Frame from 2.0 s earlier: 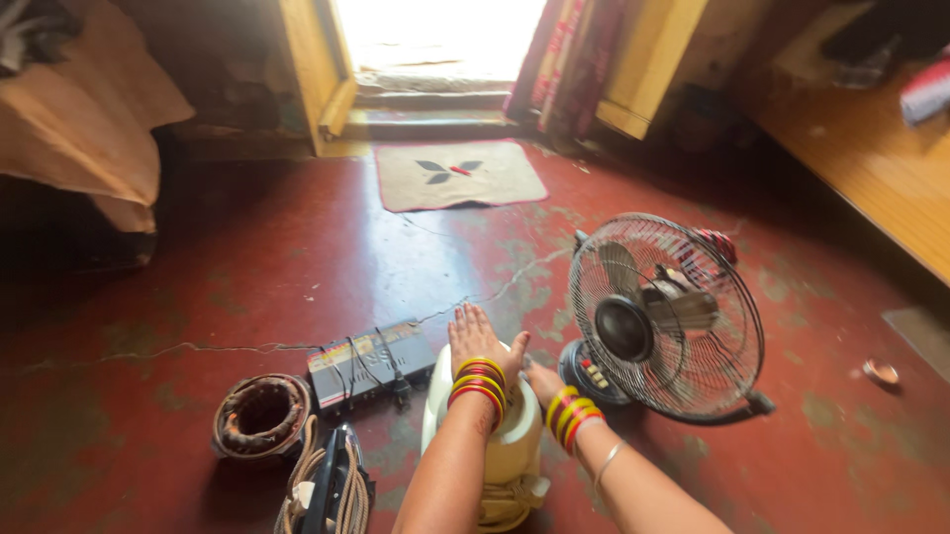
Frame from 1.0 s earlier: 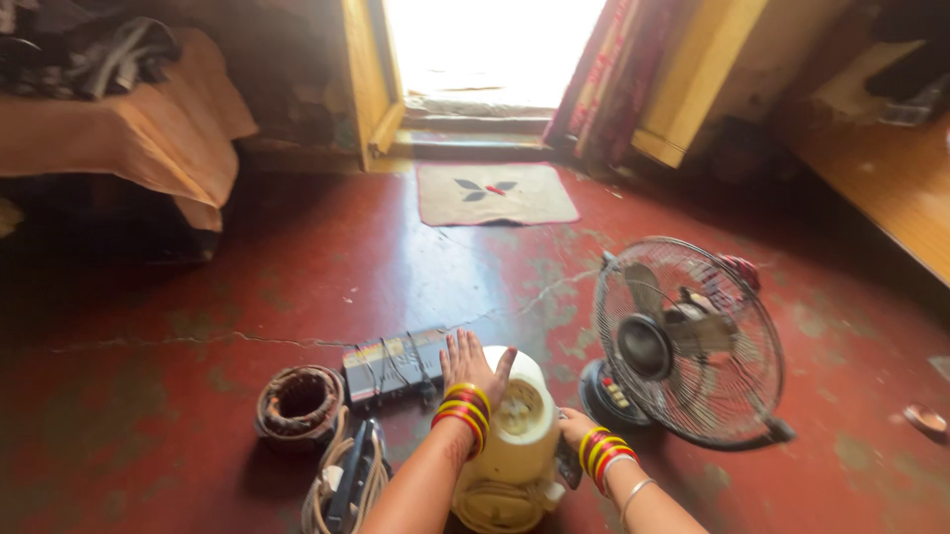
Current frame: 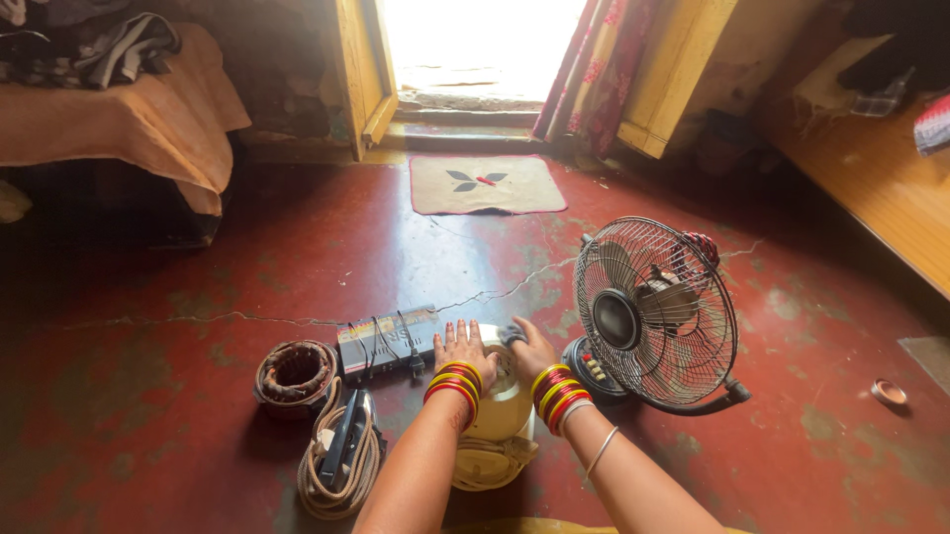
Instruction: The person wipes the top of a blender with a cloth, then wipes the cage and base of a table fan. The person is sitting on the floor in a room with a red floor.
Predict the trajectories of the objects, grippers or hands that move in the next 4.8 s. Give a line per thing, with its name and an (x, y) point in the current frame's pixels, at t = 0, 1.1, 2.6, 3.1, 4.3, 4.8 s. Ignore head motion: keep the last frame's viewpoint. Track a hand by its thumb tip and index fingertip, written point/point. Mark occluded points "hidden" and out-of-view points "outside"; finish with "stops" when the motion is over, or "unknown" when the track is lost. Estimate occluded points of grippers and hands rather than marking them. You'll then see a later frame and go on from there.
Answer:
cream blender base: (497, 415) (492, 403) (483, 409) (478, 404) (476, 409) (499, 393)
small blue-grey cloth: (511, 335) (511, 338) (531, 406) (524, 344) (477, 345) (476, 357)
left hand: (496, 356)/(468, 318) (489, 350)/(469, 321) (493, 350)/(499, 341) (473, 342)/(470, 326) (461, 312)/(450, 300) (457, 342)/(442, 298)
right hand: (515, 341)/(518, 320) (513, 334)/(506, 331) (530, 391)/(523, 391) (529, 348)/(520, 335) (419, 384)/(405, 359) (461, 387)/(452, 363)

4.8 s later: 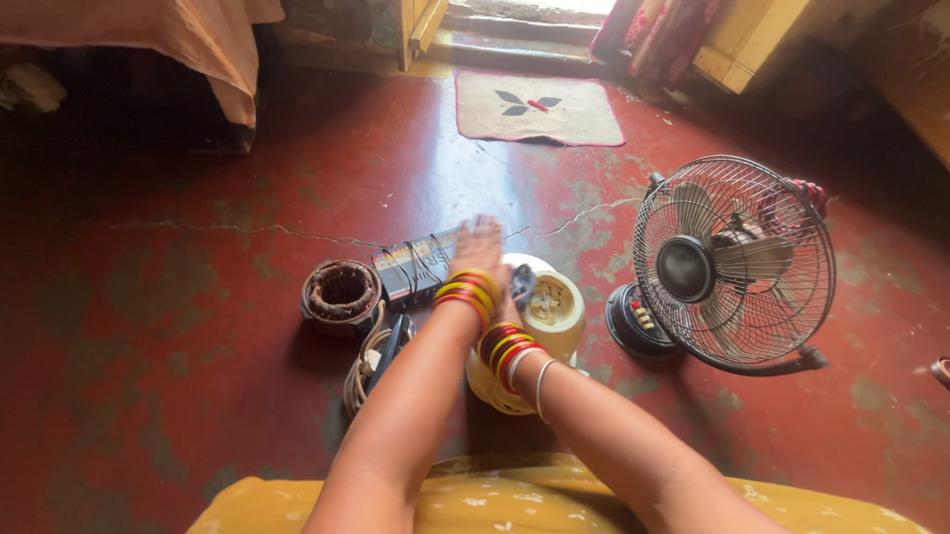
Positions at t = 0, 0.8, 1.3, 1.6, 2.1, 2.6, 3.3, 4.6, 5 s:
cream blender base: (537, 329) (537, 329) (522, 320) (528, 326) (533, 343) (555, 351) (543, 342) (544, 287) (548, 259)
small blue-grey cloth: (521, 283) (487, 312) (552, 302) (572, 323) (562, 320) (605, 331) (606, 275) (610, 244) (603, 216)
left hand: (509, 266)/(497, 219) (462, 304)/(465, 274) (505, 270)/(495, 247) (557, 273)/(556, 262) (545, 288)/(555, 284) (574, 305)/(561, 293) (569, 282)/(561, 275) (543, 277)/(514, 241) (558, 263)/(510, 225)
right hand: (503, 311)/(496, 287) (476, 350)/(477, 328) (511, 345)/(499, 314) (519, 328)/(534, 293) (546, 341)/(524, 311) (619, 354)/(604, 304) (607, 298)/(618, 252) (589, 231)/(611, 230) (588, 210)/(595, 212)

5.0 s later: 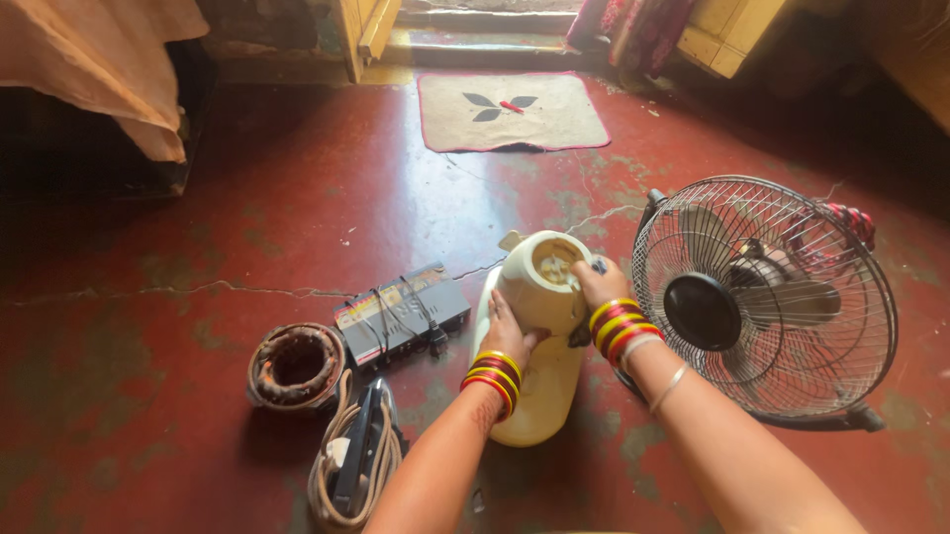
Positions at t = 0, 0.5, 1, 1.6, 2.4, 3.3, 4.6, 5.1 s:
cream blender base: (537, 329) (527, 296) (519, 299) stops
small blue-grey cloth: (597, 270) (585, 234) (562, 315) (515, 335) (526, 333) hidden (489, 419) (672, 357)
grey electronic box wrapped in cord: (401, 314) (401, 314) (400, 321) (403, 319) (414, 330) (411, 332) (396, 336) (396, 336)
black clothes iron with wound cord: (356, 452) (356, 452) (356, 452) (356, 452) (356, 452) (360, 479) (402, 506) (402, 506)
left hand: (549, 336)/(488, 290) (545, 304)/(482, 269) (454, 352)/(433, 297) (442, 356)/(428, 270) (434, 382)/(456, 297) (393, 380)/(395, 326) (453, 383)/(457, 324) (622, 403)/(619, 317)
right hand: (579, 266)/(586, 264) (565, 231)/(576, 225) (538, 316)/(561, 305) (493, 383)/(496, 329) (511, 386)/(501, 350) (336, 447)/(394, 413) (484, 408)/(512, 391) (665, 370)/(684, 328)

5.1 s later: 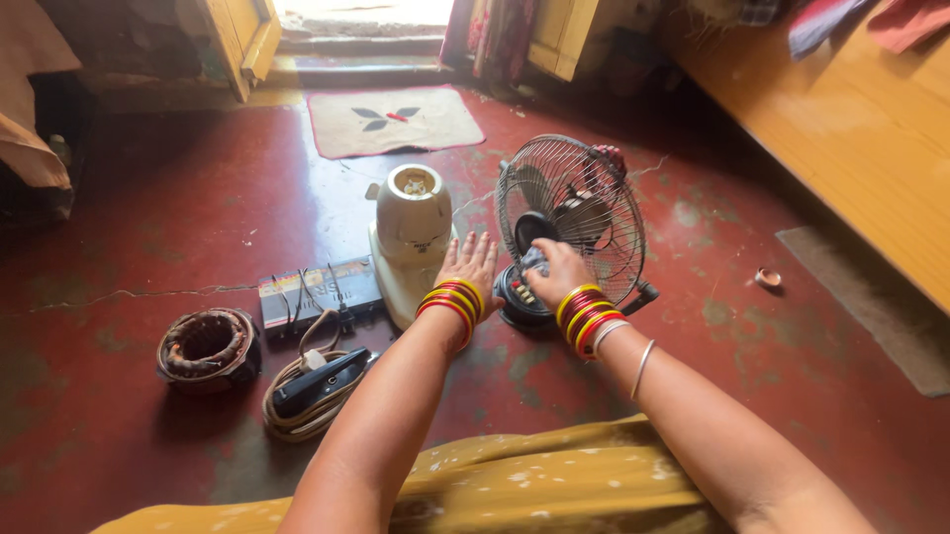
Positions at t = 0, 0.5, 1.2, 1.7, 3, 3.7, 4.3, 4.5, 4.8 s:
small blue-grey cloth: (533, 263) (610, 203) (578, 216) (593, 234) (684, 237) (663, 210) (657, 213) (637, 221) (622, 222)
black wire-cage table fan: (572, 225) (566, 240) (558, 259) (569, 264) (590, 277) stops
left hand: (502, 302)/(492, 239) (556, 286)/(543, 222) (528, 272)/(514, 216) (555, 232)/(562, 178) (575, 226)/(588, 211) (576, 271)/(578, 203) (575, 259)/(580, 203) (572, 241)/(593, 199) (570, 233)/(595, 200)
right hand: (529, 272)/(538, 240) (597, 208)/(628, 178) (562, 231)/(613, 177) (604, 255)/(617, 188) (689, 246)/(699, 208) (656, 219)/(668, 202) (649, 226)/(678, 201) (616, 254)/(643, 213) (647, 249)/(638, 213)

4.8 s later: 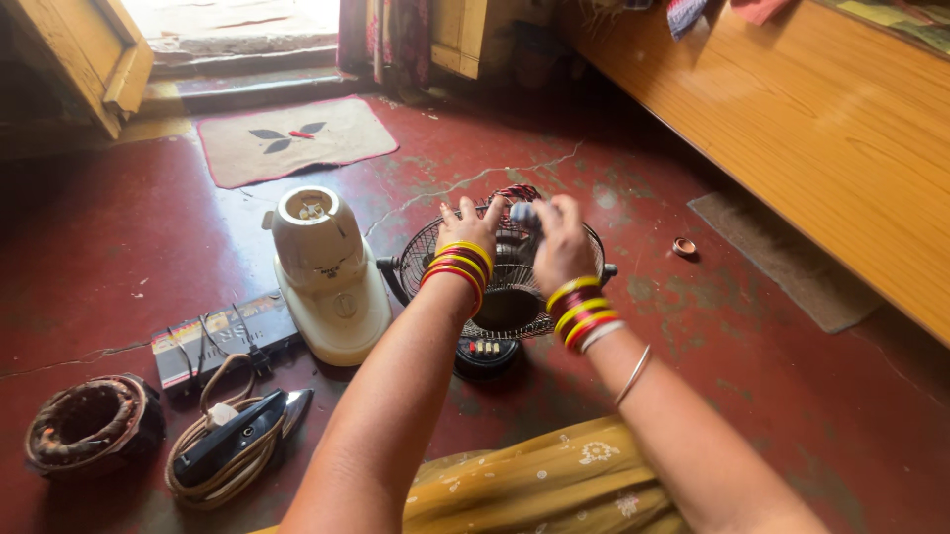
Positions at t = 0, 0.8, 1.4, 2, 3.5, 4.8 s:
small blue-grey cloth: (524, 214) (498, 234) (491, 263) (481, 245) (449, 202) (444, 244)
left hand: (479, 230)/(500, 194) (482, 274)/(483, 192) (468, 274)/(479, 201) (461, 282)/(458, 207) (398, 260)/(405, 232) (404, 277)/(407, 244)
right hand: (552, 237)/(538, 203) (523, 256)/(506, 221) (506, 274)/(482, 261) (497, 271)/(474, 260) (450, 243)/(426, 225) (463, 294)/(421, 271)

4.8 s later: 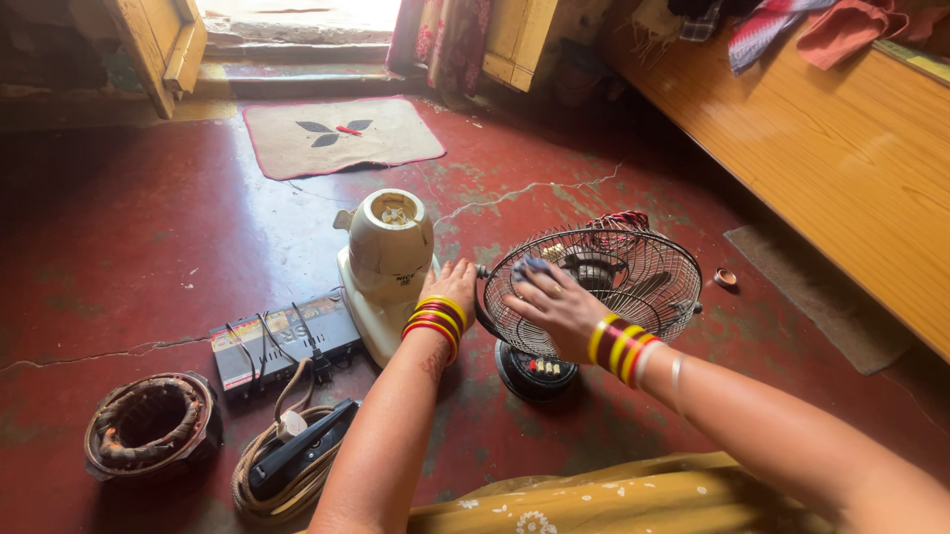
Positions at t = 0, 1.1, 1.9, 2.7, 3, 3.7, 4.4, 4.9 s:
small blue-grey cloth: (531, 270) hidden (471, 260) (475, 265) (479, 276) (483, 295) (482, 299) (505, 285)
left hand: (468, 295)/(471, 261) (459, 299)/(472, 262) (453, 296)/(468, 262) (447, 298)/(462, 262) (438, 290)/(434, 263) (423, 284)/(421, 282) (465, 287)/(459, 288) (483, 266)/(487, 265)
right hand: (546, 324)/(506, 296) (492, 288)/(467, 242) (478, 272)/(476, 206) (482, 279)/(464, 213) (468, 291)/(438, 254) (471, 340)/(443, 324) (460, 343)/(439, 326) (507, 319)/(490, 296)

